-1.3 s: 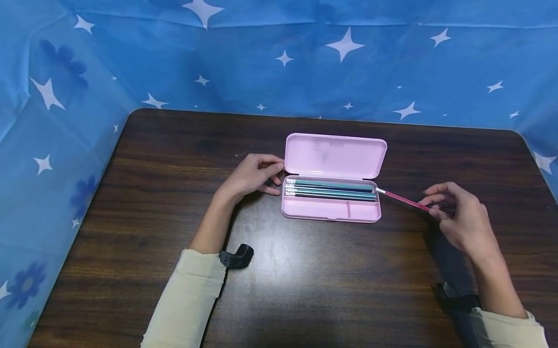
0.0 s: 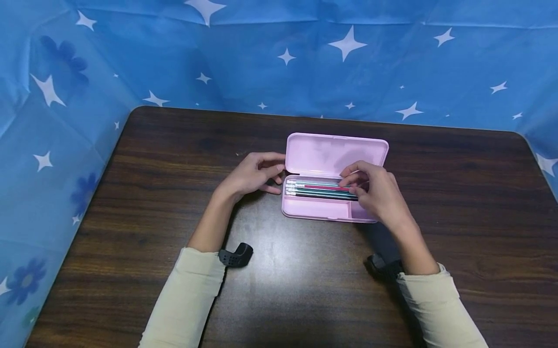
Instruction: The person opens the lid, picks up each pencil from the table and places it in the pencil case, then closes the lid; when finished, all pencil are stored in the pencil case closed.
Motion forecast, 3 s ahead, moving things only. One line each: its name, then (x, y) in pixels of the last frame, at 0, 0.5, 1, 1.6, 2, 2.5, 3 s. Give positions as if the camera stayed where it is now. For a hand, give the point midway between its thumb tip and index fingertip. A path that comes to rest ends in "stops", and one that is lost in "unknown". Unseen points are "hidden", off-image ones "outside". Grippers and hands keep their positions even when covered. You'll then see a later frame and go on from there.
pink pencil case: (334, 178) (334, 178) (335, 179) (337, 183) (337, 193) (335, 197) (335, 198)
left hand: (280, 164) (280, 163) (279, 160) (282, 152) (287, 160) (288, 178) (288, 178)
right hand: (337, 182) (352, 170) (372, 153) (378, 160) (379, 174) (363, 189) (358, 193)

